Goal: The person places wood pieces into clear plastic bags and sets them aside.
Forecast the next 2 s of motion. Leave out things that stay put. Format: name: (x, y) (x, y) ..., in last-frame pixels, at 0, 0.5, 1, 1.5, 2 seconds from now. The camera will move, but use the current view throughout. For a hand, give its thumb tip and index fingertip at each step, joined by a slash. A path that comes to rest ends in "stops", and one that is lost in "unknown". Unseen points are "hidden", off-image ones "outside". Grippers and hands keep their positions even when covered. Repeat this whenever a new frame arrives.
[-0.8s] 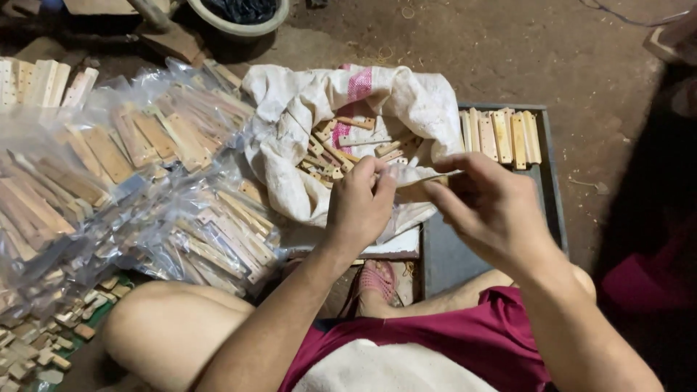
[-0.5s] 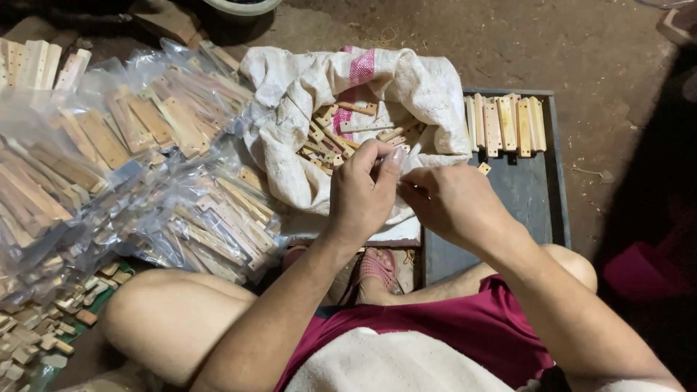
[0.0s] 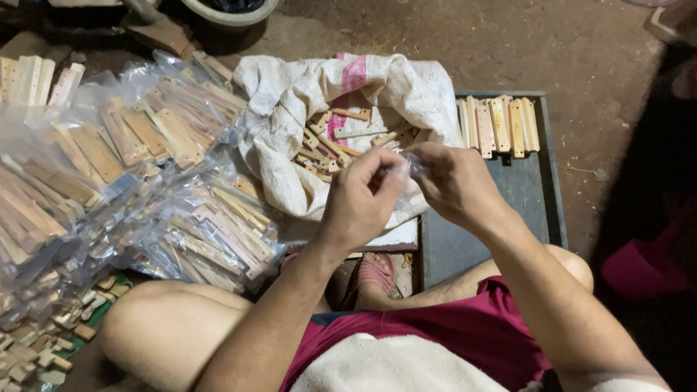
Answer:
clear plastic bag: (405, 183) (448, 172) (443, 163) (405, 166) (403, 183)
flat wood piece with holes: (418, 192) (419, 197) (412, 195) (401, 199) hidden
left hand: (399, 166)/(405, 170) (371, 156)/(382, 155) (368, 162)/(373, 161) (346, 149)/(348, 148) (403, 178)/(390, 159)
right hand: (406, 169)/(404, 165) (467, 135)/(450, 137) (496, 114)/(480, 123) (456, 128)/(439, 137) (408, 158)/(403, 158)

